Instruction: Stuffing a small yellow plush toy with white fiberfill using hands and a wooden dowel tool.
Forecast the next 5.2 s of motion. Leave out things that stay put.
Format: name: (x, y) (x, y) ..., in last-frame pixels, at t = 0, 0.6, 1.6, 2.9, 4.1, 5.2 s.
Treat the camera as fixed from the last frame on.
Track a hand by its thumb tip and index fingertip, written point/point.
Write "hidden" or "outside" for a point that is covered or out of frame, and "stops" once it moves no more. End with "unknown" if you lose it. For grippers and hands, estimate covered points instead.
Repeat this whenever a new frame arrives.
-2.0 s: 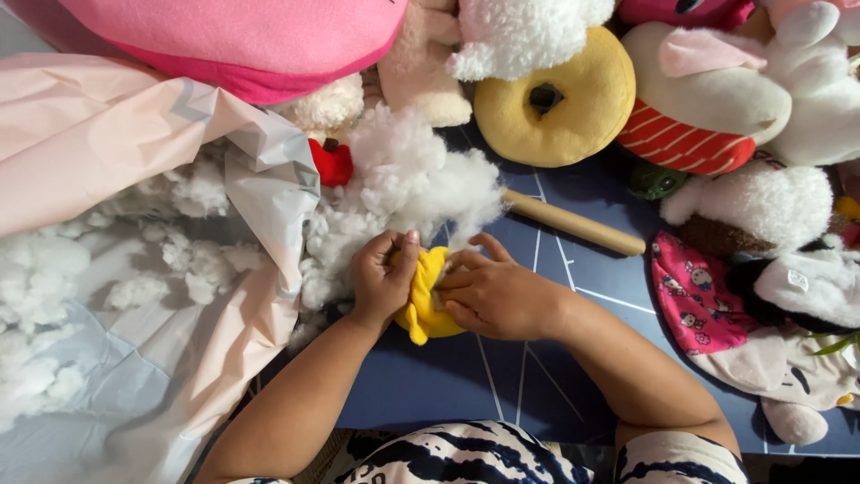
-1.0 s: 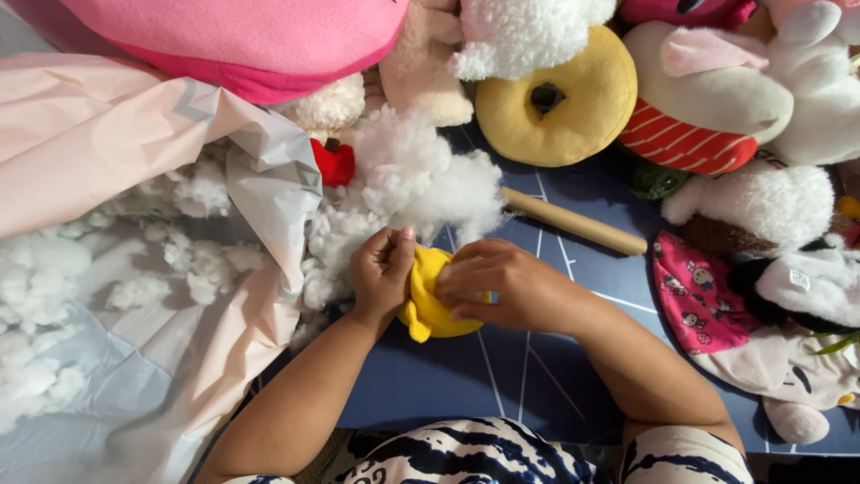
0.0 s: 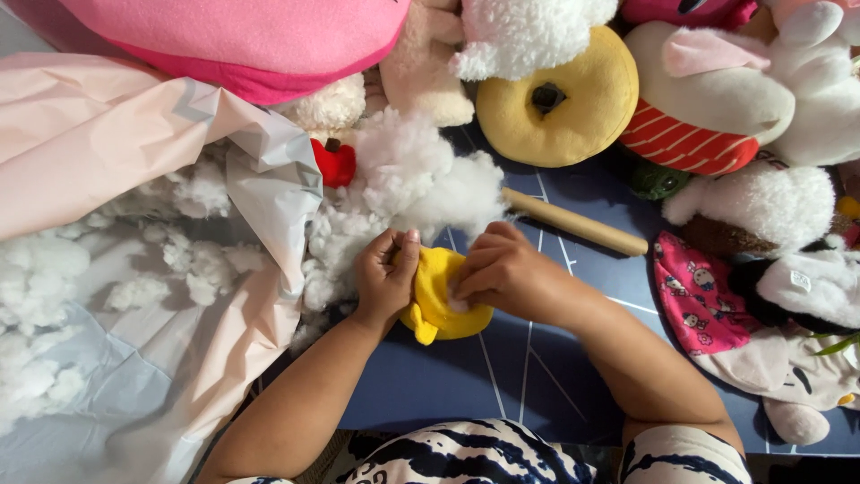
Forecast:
small yellow plush toy: (441, 297) (440, 288) (445, 301) (452, 283) (455, 296) (453, 306)
left hand: (413, 233)/(413, 260) (396, 225)/(399, 254) (421, 233)/(419, 259) (443, 286)/(431, 240) (463, 301)/(434, 265) (466, 302)/(448, 260)
right hand: (453, 304)/(456, 302) (476, 287)/(461, 274) (445, 294)/(447, 284) (483, 281)/(466, 215) (462, 278)/(465, 248) (460, 281)/(458, 267)

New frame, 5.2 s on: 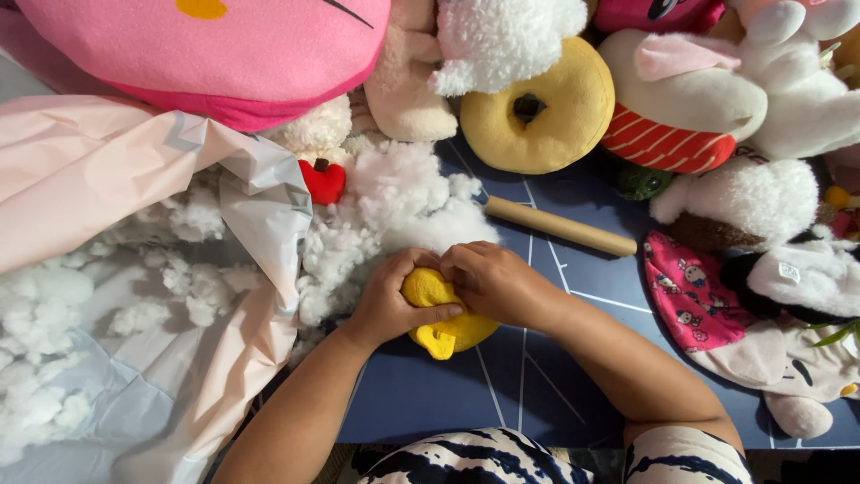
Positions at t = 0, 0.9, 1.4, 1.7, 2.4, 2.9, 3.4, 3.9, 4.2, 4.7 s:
small yellow plush toy: (446, 315) (454, 307) (451, 305) (449, 320) (442, 304) (437, 302) (443, 322) (425, 308) (441, 310) (431, 299)
clump of white fiberfill: hidden (442, 231) (442, 231) (442, 231) (471, 259) (452, 246) (481, 290) (460, 314) (477, 280) (463, 272)
left hand: (459, 310)/(439, 270) (436, 304)/(411, 272) (451, 299)/(419, 272) (459, 306)/(430, 285) (427, 279)/(405, 265) (431, 278)/(407, 258) (459, 311)/(438, 278) (445, 286)/(428, 265) (448, 285)/(427, 269) (439, 273)/(416, 259)
right hand: (452, 290)/(449, 276) (471, 271)/(454, 238) (472, 282)/(460, 286) (453, 290)/(447, 269) (475, 271)/(446, 244) (467, 267)/(455, 263) (457, 219)/(430, 235) (484, 365)/(433, 289) (470, 287)/(444, 251) (483, 258)/(476, 251)

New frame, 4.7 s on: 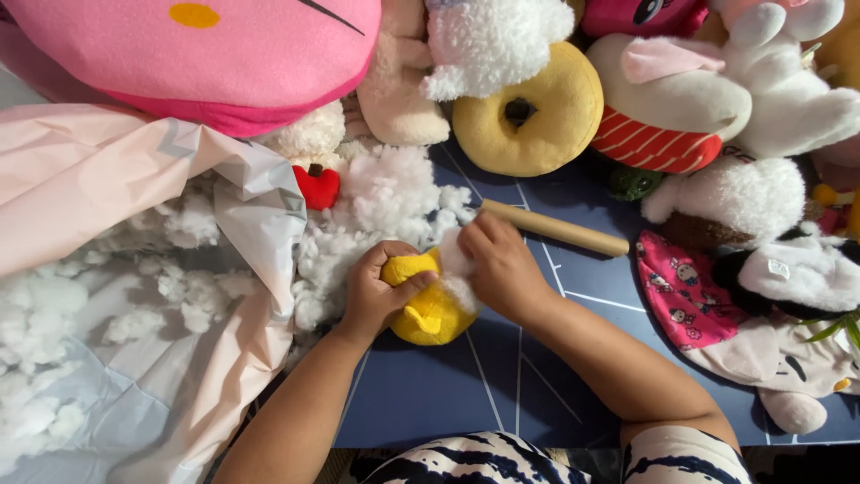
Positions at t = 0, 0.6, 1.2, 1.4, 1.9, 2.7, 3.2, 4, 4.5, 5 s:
small yellow plush toy: (427, 301) (427, 311) (426, 311) (419, 302) (427, 312) (422, 302) (412, 300) (408, 281) (415, 293) (415, 311)
clump of white fiberfill: (457, 272) (443, 282) (445, 289) (444, 287) (444, 296) (437, 290) hidden hidden hidden hidden
left hand: (434, 275)/(412, 262) (436, 280)/(415, 267) (438, 281)/(414, 276) (428, 270)/(403, 267) (438, 281)/(415, 275) (424, 264)/(402, 267) (407, 261)/(385, 268) (377, 249)/(358, 268) (402, 260)/(381, 269) (417, 269)/(395, 277)
right hand: (478, 260)/(470, 253) (452, 294)/(438, 296) (454, 278)/(442, 260) (456, 295)/(438, 273) (450, 290)/(427, 265) (440, 350)/(433, 294) (419, 321)/(436, 295) (412, 305)/(423, 262) (408, 316)/(428, 284) (405, 340)/(441, 318)

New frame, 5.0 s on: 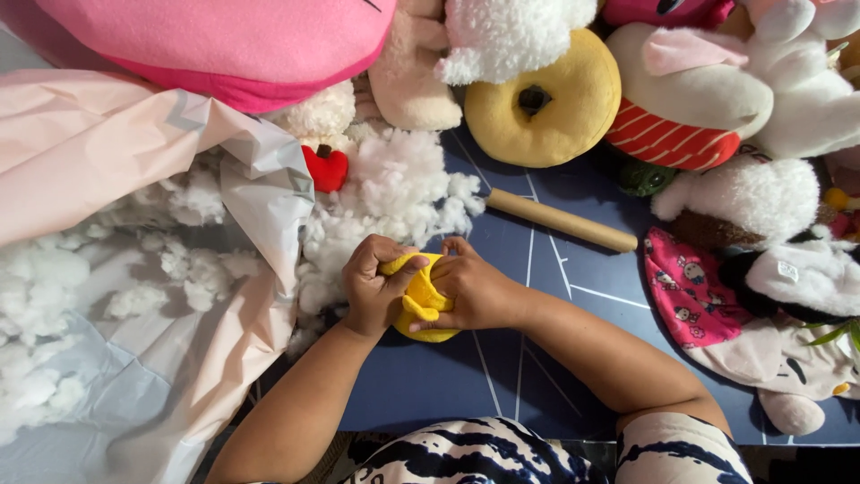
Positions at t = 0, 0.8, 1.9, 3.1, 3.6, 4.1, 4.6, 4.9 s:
small yellow plush toy: (421, 298) (438, 291) (457, 309) (462, 332) (462, 337) (467, 331) (457, 334) (460, 329)
wooden dowel: (562, 221) (562, 221) (584, 260) (586, 274) (582, 278) (598, 313) (546, 335) (576, 311)
left hand: (425, 257)/(401, 264) (427, 261)/(402, 261) (436, 268)/(428, 268) (462, 295)/(454, 295) (462, 312)/(452, 303) (448, 288)/(453, 293) stops
right hand: (410, 327)/(446, 307) (485, 210)/(505, 172) (594, 260)/(595, 263) (567, 276)/(582, 276) (566, 284)/(573, 285) (596, 332)/(597, 327) (516, 340)/(524, 346) (551, 327)/(562, 322)

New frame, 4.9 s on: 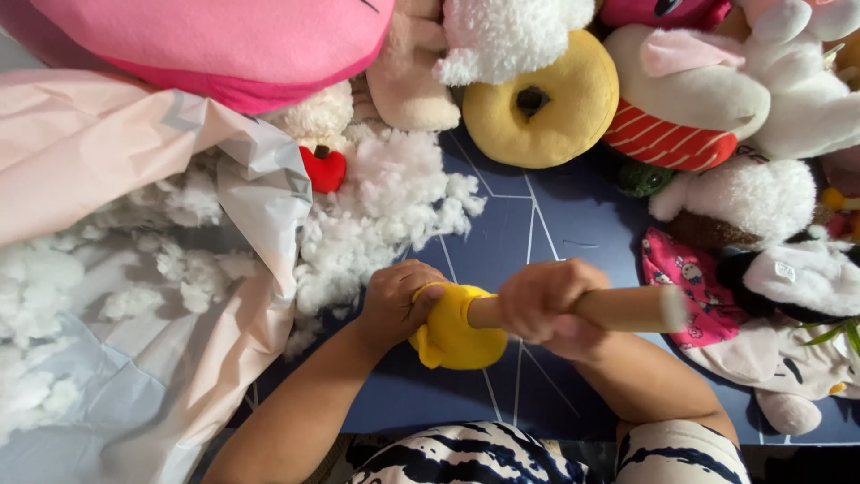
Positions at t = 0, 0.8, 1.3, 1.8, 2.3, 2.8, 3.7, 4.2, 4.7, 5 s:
small yellow plush toy: (458, 328) (448, 329) (449, 326) (456, 326) (459, 326) (454, 330) (454, 339) (465, 348) (455, 338) (450, 334)
wooden dowel: (575, 311) (536, 314) (557, 338) (581, 314) (586, 325) (545, 326) (529, 311) (519, 275) (541, 317) (538, 331)
left hand: (445, 286)/(445, 290) (444, 297)/(447, 293) (440, 291)/(445, 294) (437, 285)/(441, 291) (430, 282)/(444, 289) (438, 280)/(449, 288) (455, 297)/(458, 297) (458, 316)/(464, 306) (445, 306)/(458, 299) (445, 295)/(453, 293)
right hand: (550, 327)/(561, 322) (489, 337)/(509, 343) (506, 354)/(534, 352) (557, 331)/(567, 331) (566, 343)/(576, 341) (514, 334)/(528, 336) (490, 321)/(510, 324) (488, 289)/(501, 288) (496, 333)/(511, 339) (506, 335)/(518, 339)

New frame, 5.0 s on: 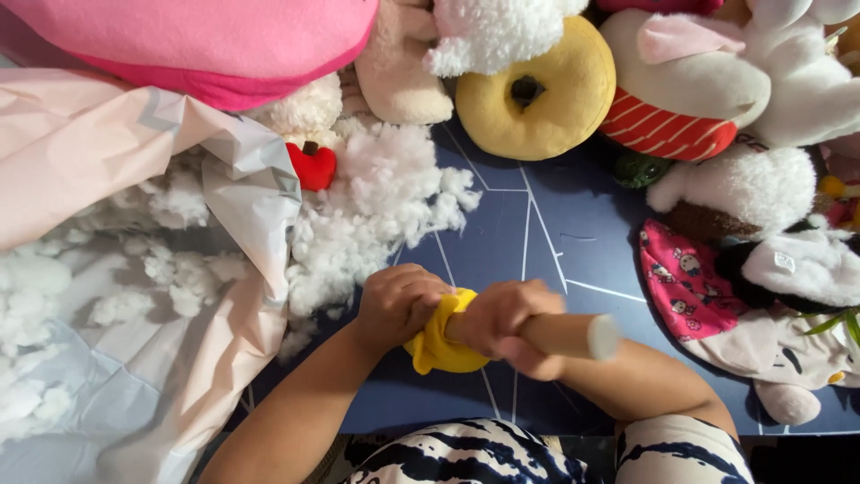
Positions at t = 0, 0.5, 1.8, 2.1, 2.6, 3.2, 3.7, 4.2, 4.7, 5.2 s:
small yellow plush toy: (445, 335) (437, 328) (452, 341) (456, 331) (457, 337) (459, 336) (462, 334) (459, 330) (455, 336) (427, 290)
wooden dowel: (532, 332) (527, 345) (531, 312) (560, 318) (537, 310) (549, 299) (572, 301) (577, 300) (544, 319) (614, 257)
left hand: (439, 296)/(447, 293) (422, 281)/(442, 290) (440, 297)/(452, 299) (433, 291)/(450, 293) (441, 294)/(451, 298) (439, 296)/(454, 299) (434, 292)/(453, 297) (428, 290)/(450, 292) (436, 292)/(452, 296) (361, 235)/(387, 270)
right hand: (499, 336)/(512, 340) (497, 353)/(505, 359) (492, 326)/(507, 332) (526, 327)/(537, 332) (500, 317)/(515, 323) (517, 314)/(529, 315) (537, 311)/(548, 314) (553, 312)/(562, 315) (510, 327)/(523, 331) (608, 243)/(632, 218)

